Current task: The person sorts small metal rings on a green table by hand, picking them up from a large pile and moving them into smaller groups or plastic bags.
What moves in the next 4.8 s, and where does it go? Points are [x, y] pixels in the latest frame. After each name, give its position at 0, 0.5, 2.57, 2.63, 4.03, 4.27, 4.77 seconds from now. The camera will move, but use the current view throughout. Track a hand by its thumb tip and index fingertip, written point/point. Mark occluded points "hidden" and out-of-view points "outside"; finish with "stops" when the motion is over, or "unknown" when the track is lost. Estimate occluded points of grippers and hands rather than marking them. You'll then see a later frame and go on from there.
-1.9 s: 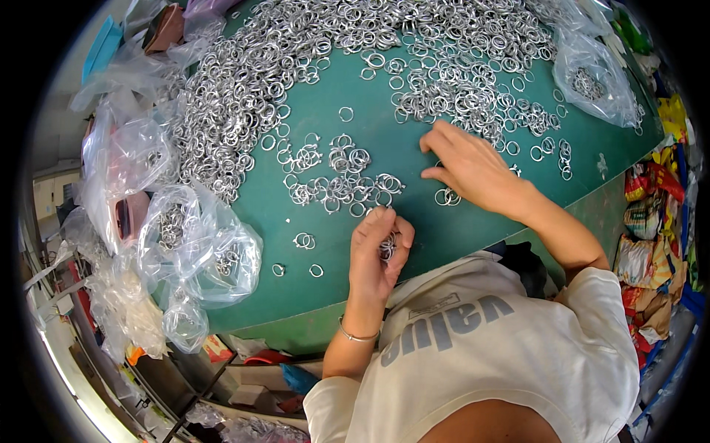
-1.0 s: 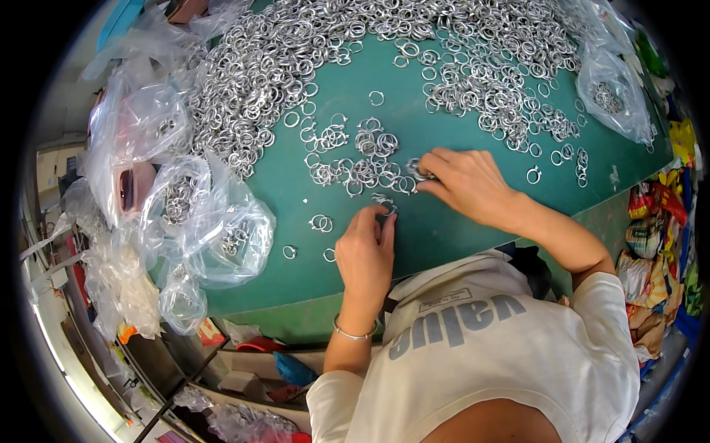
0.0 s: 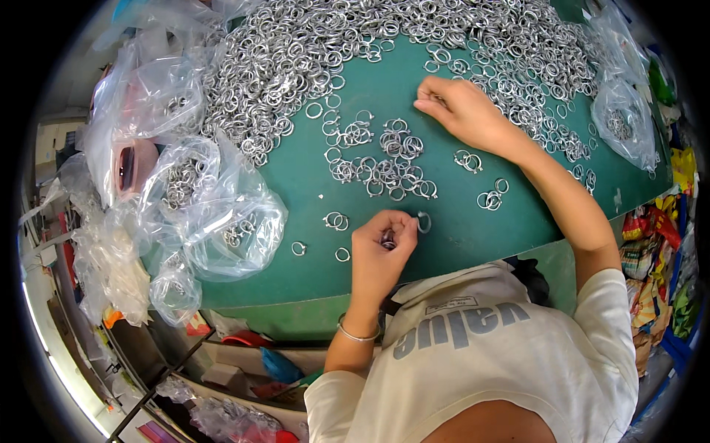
handful of small silver rings: [387, 238] [381, 236] [377, 219] [371, 215] hidden hidden [315, 224]
small clump of silver rings: [410, 147] [410, 147] [469, 161] [481, 150] hidden hidden hidden
small tangle of silver rings: hidden hidden hidden hidden [343, 169] [343, 172] [330, 186]
left hand: [415, 223]/[409, 228] [372, 215]/[384, 220] [387, 220]/[378, 209] [387, 216]/[379, 209] [375, 214]/[370, 199] [342, 186]/[331, 171] [322, 200]/[324, 197]
right hand: [416, 105]/[428, 104] [446, 139]/[443, 148] [479, 162]/[482, 149] [477, 161]/[480, 146] [445, 144]/[433, 126] [373, 131]/[364, 116] [404, 149]/[405, 138]

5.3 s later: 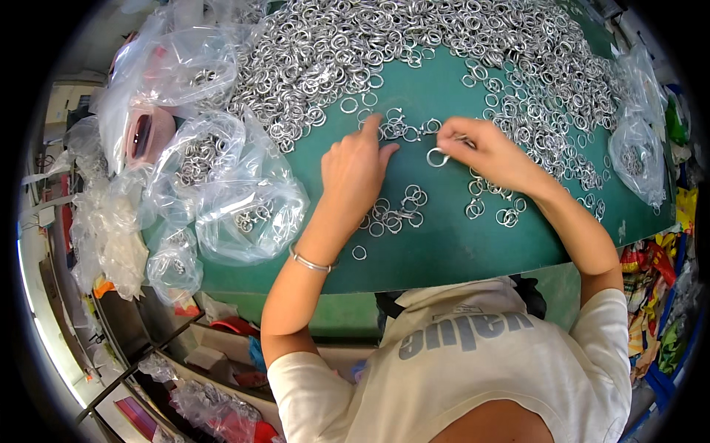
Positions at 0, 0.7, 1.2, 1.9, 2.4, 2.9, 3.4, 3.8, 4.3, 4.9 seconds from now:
handful of small silver rings: [330, 206] [323, 189] [322, 211] [321, 242] [341, 265] [342, 275] [320, 247] [416, 235] [449, 235] [487, 234]
small silver ring: [359, 253] [359, 253] [359, 253] [359, 253] [358, 253] [412, 238] [642, 161] hidden hidden hidden
left hand: [391, 146]/[379, 125] [329, 166]/[327, 165] [382, 218]/[373, 204] [332, 216]/[330, 209] [356, 247]/[350, 245] [349, 250]/[347, 238] [334, 230]/[330, 226] [437, 216]/[439, 203] [501, 199]/[510, 180] [493, 195]/[520, 199]
right hand: [443, 145]/[446, 144] [435, 129]/[436, 120] [470, 138]/[476, 133] [457, 191]/[459, 179] [404, 228]/[402, 211] [424, 236]/[429, 233] [642, 162]/[636, 159] [552, 183]/[559, 169] [563, 204]/[550, 199] [553, 234]/[520, 207]

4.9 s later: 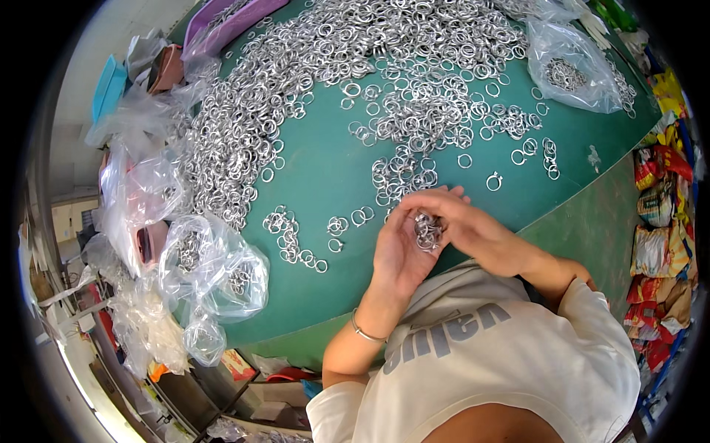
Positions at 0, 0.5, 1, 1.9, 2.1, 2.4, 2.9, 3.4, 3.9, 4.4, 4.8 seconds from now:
handful of small silver rings: [427, 230] [394, 227] [315, 308] [210, 328] hidden hidden hidden hidden hidden hidden hidden
tangled bunch of silver rings: hidden hidden hidden hidden hidden hidden [422, 142] [395, 141] [346, 174] [305, 183] [320, 169]
left hand: [407, 195]/[441, 185] [363, 200]/[376, 205] [283, 304]/[286, 300] [195, 358]/[199, 343] [194, 353]/[191, 347] [302, 274]/[301, 261] [451, 184]/[452, 156] [424, 165]/[433, 145] [337, 173]/[330, 156] [304, 179]/[288, 153] [363, 190]/[351, 156]
right hand: [454, 214]/[415, 201] [478, 170]/[458, 176] [445, 180]/[438, 186] [433, 197]/[428, 202] [466, 162]/[459, 164] [505, 153]/[503, 143] [515, 145]/[513, 139] [503, 134]/[505, 135] [550, 130]/[538, 145] [446, 176]/[439, 148] [383, 168]/[362, 129]

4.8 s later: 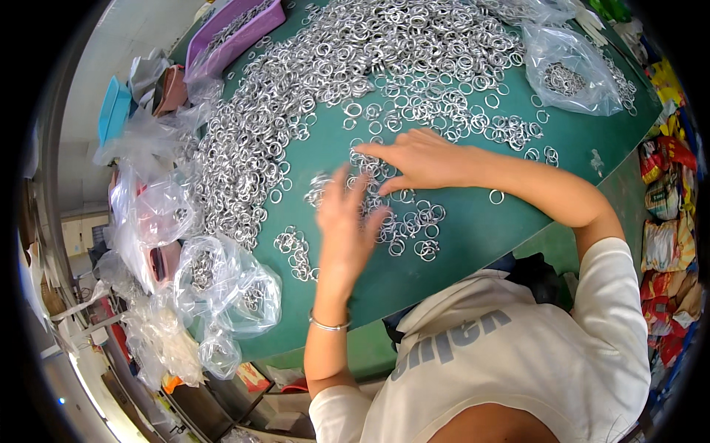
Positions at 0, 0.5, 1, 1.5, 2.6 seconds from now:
tangled bunch of silver rings: [327, 190] [328, 229] [283, 232] [309, 216] hidden
linked cluster of silver rings: [369, 162] [435, 152] [426, 148] [421, 158] [421, 158]
left hand: [370, 209]/[357, 177] [333, 228]/[322, 217] [262, 230]/[258, 210] [303, 229]/[289, 195] [365, 237]/[367, 214]
right hand: [388, 187]/[366, 150] [444, 141]/[458, 152] [442, 122]/[451, 123] [432, 98]/[418, 88] [367, 126]/[354, 119]

